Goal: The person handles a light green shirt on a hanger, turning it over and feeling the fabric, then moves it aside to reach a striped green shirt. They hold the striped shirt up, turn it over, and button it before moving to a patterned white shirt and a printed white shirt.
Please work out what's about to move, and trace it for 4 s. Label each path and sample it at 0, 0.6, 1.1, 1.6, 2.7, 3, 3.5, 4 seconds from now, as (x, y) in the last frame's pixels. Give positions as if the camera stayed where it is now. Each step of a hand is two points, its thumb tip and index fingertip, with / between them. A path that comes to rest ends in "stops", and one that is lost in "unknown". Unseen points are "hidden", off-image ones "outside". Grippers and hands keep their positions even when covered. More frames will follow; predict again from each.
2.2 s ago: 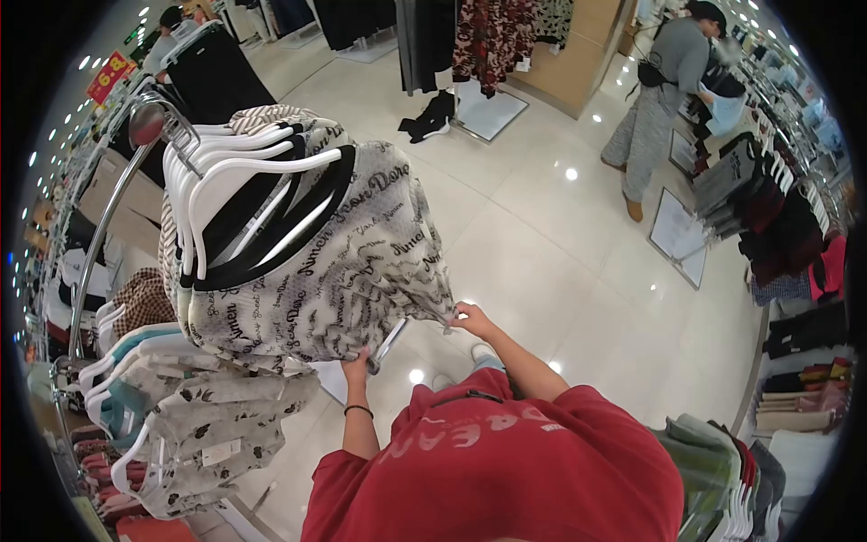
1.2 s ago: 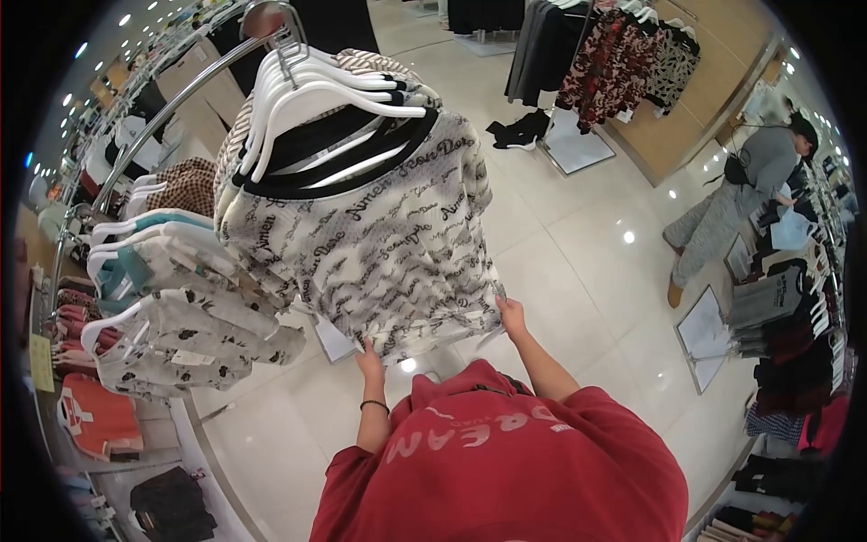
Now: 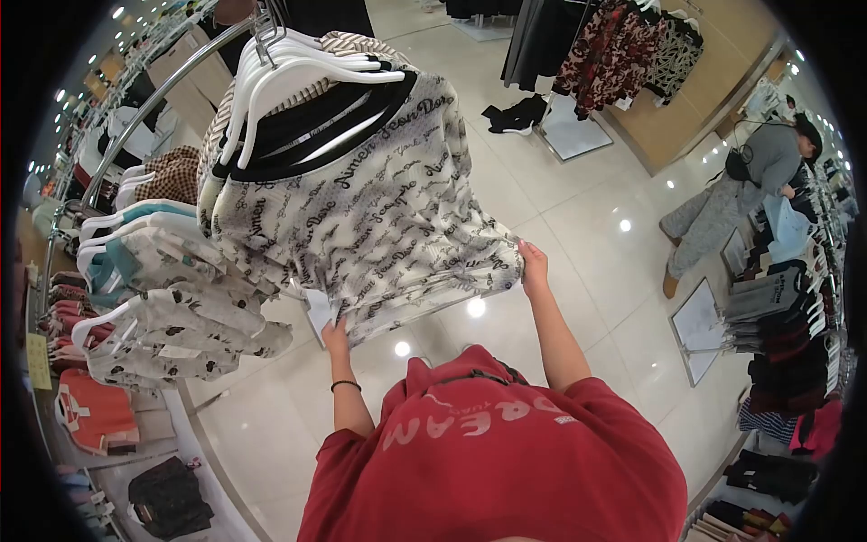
white script-print shirt with black collar on hanger: (368, 220) (359, 219) (328, 197) (325, 213) (334, 223) (330, 215) (334, 232) (328, 243)
white script-print shirt with black collar on hanger: hidden hidden hidden (404, 106) (388, 139) (391, 136) (406, 162) (415, 171)
left hand: (345, 316)/(342, 311) (294, 303)/(268, 302) (305, 243)/(278, 222) (415, 246)/(361, 217) (368, 231)/(377, 230) (375, 233)/(377, 223) (332, 235)/(342, 220) (323, 249)/(337, 234)
right hand: (522, 240)/(513, 244) (509, 240)/(507, 242) (423, 167)/(420, 156) (393, 254)/(391, 237) (404, 184)/(416, 159) (424, 199)/(423, 194) (467, 200)/(464, 196) (492, 190)/(487, 189)

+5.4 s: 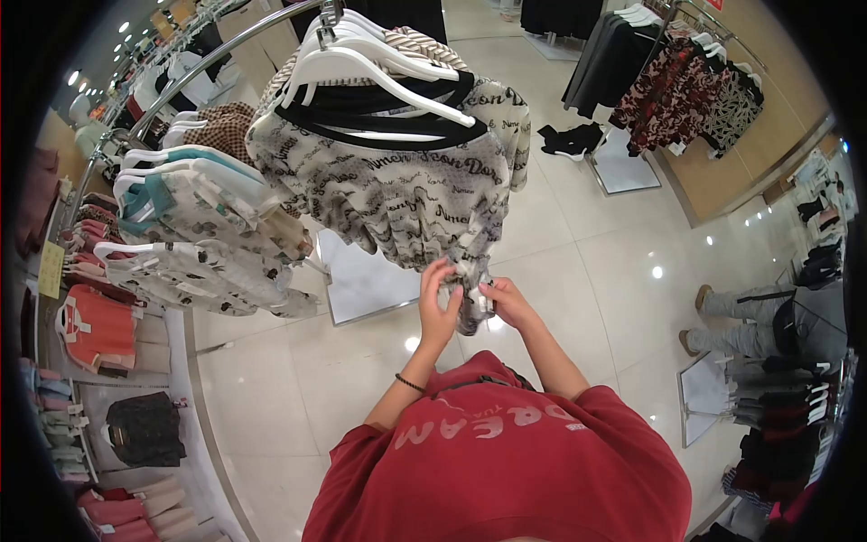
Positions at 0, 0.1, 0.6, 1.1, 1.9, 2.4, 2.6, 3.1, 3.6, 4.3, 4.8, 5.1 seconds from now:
white script-print shirt with black collar on hanger: (390, 187) (385, 187) (385, 197) (378, 198) (377, 193) (380, 189) (382, 192) (382, 189) (380, 188) (380, 185) (362, 186) (358, 187)
left hand: (462, 288)/(450, 267) (472, 305)/(460, 280) (451, 284)/(450, 282) (438, 257)/(455, 257) (474, 267)/(452, 281) (498, 294)/(488, 273) (485, 292)/(474, 280) (453, 262)/(447, 265) (419, 236)/(423, 241) (436, 296)/(434, 297) (437, 268)/(439, 271) (433, 271)/(435, 276)
right hand: (482, 286)/(472, 289) (485, 283)/(475, 281) (497, 262)/(493, 256) (510, 237)/(496, 241) (526, 259)/(527, 279) (499, 268)/(498, 278) (497, 257)/(495, 266) (487, 258)/(489, 269) (482, 271)/(484, 272) (524, 167)/(538, 154) (454, 222)/(449, 217) (476, 222)/(470, 210)

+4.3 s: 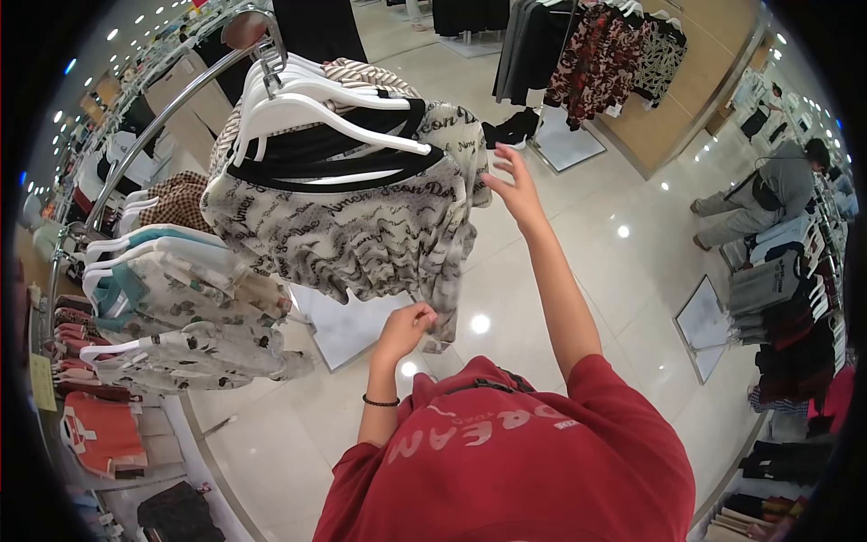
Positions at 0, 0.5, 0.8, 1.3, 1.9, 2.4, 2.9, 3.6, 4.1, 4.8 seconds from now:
white script-print shirt with black collar on hanger: (349, 224) (333, 229) (331, 231) (343, 224) (354, 220) (339, 221) (334, 230) (354, 259) (330, 245) (330, 245)
left hand: (432, 317)/(430, 318) (429, 290)/(431, 293) (426, 294)/(428, 298) (420, 290)/(423, 292) (317, 270)/(305, 264) (260, 242)/(226, 250) (350, 290)/(340, 283) (343, 352)/(338, 347) (359, 437)/(343, 439) outside
right hand: (486, 171)/(495, 155) (431, 241)/(425, 238) (454, 236)/(444, 226) (453, 222)/(444, 211) (466, 211)/(464, 210) (430, 194)/(443, 166) (393, 260)/(398, 233) (441, 247)/(440, 240) (421, 383)/(421, 384) outside

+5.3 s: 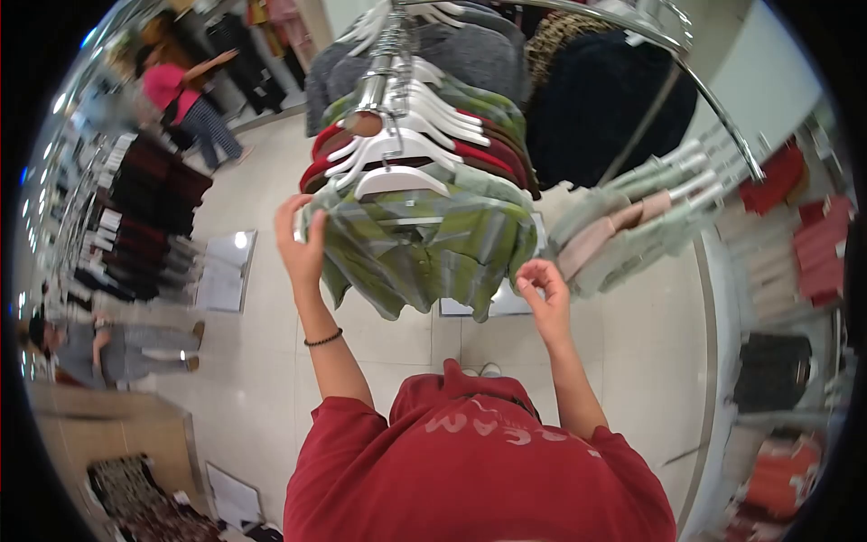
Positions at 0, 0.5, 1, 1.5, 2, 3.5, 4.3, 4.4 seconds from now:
green striped button shirt on hanger: (423, 251) (424, 261) (391, 258) (411, 256) (409, 262) (423, 265) (409, 252) (397, 254)
left hand: (326, 210)/(310, 199) (333, 261)/(323, 257) (317, 260)/(318, 253) (375, 300)/(370, 283) (352, 289)/(358, 290) (386, 334)/(386, 333) (388, 336)/(385, 327) (388, 336)/(386, 322)
right hand: (520, 283)/(525, 270) (495, 210)/(508, 171) (504, 218)/(521, 202) (439, 296)/(450, 275) (466, 293)/(474, 284) (461, 327)/(476, 325) (436, 322)/(435, 321) (423, 318)/(425, 315)

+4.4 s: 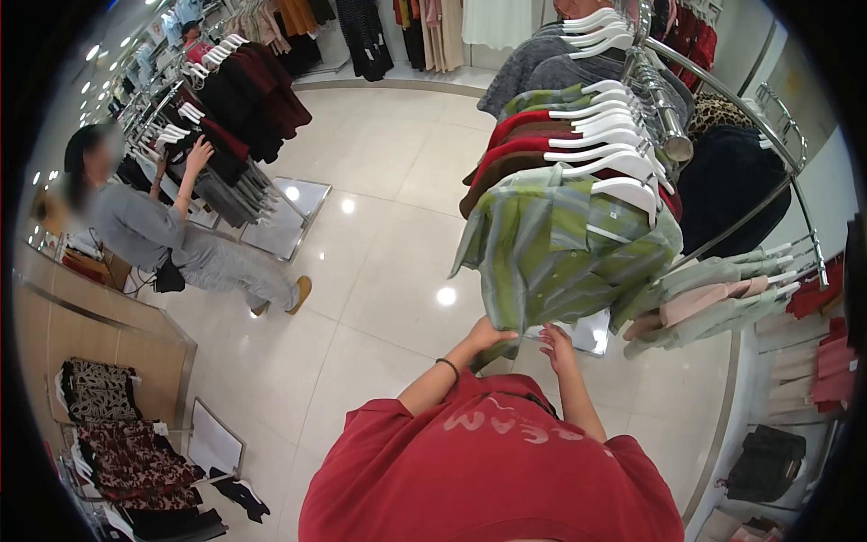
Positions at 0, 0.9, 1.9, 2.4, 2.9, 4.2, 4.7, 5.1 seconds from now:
left hand: (516, 335)/(512, 320) (523, 295)/(514, 284) (527, 309)/(522, 297) (533, 314)/(528, 312) (518, 306)/(502, 313) (512, 327)/(506, 335) (508, 326)/(499, 315) (525, 347)/(516, 329)
right hand: (547, 326)/(545, 324) (530, 318)/(526, 317) (539, 319)/(539, 317) (556, 317)/(555, 317) (550, 316)/(549, 326) (551, 351)/(550, 352) (546, 330)/(545, 331) (559, 333)/(555, 342)

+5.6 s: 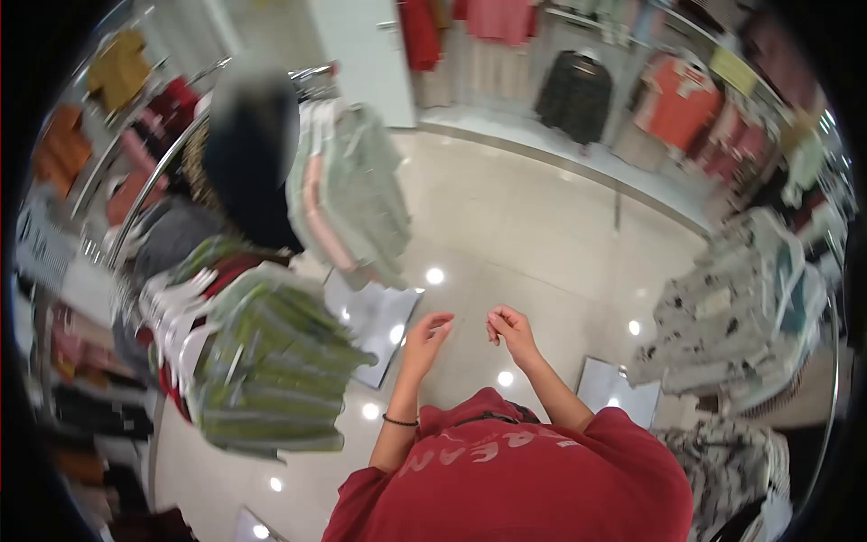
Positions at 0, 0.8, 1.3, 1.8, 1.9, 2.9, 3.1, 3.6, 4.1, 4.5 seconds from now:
white script-print shirt with black collar on hanger: (718, 474) (718, 474) (718, 474) (718, 474) (718, 474) (692, 530) (691, 522) (687, 538) outside outside
left hand: (449, 326)/(448, 316) (608, 340)/(613, 327) (620, 389)/(630, 379) (663, 443)/(672, 434) (676, 449)/(685, 438) (715, 419)/(719, 405) (721, 409)/(720, 404) (746, 467)/(762, 446) (755, 480)/(760, 472) (759, 482)/(772, 477)
right hand: (492, 314)/(491, 325) (652, 397)/(651, 395) (656, 510)/(661, 508) outside outside outside outside outside outside unknown

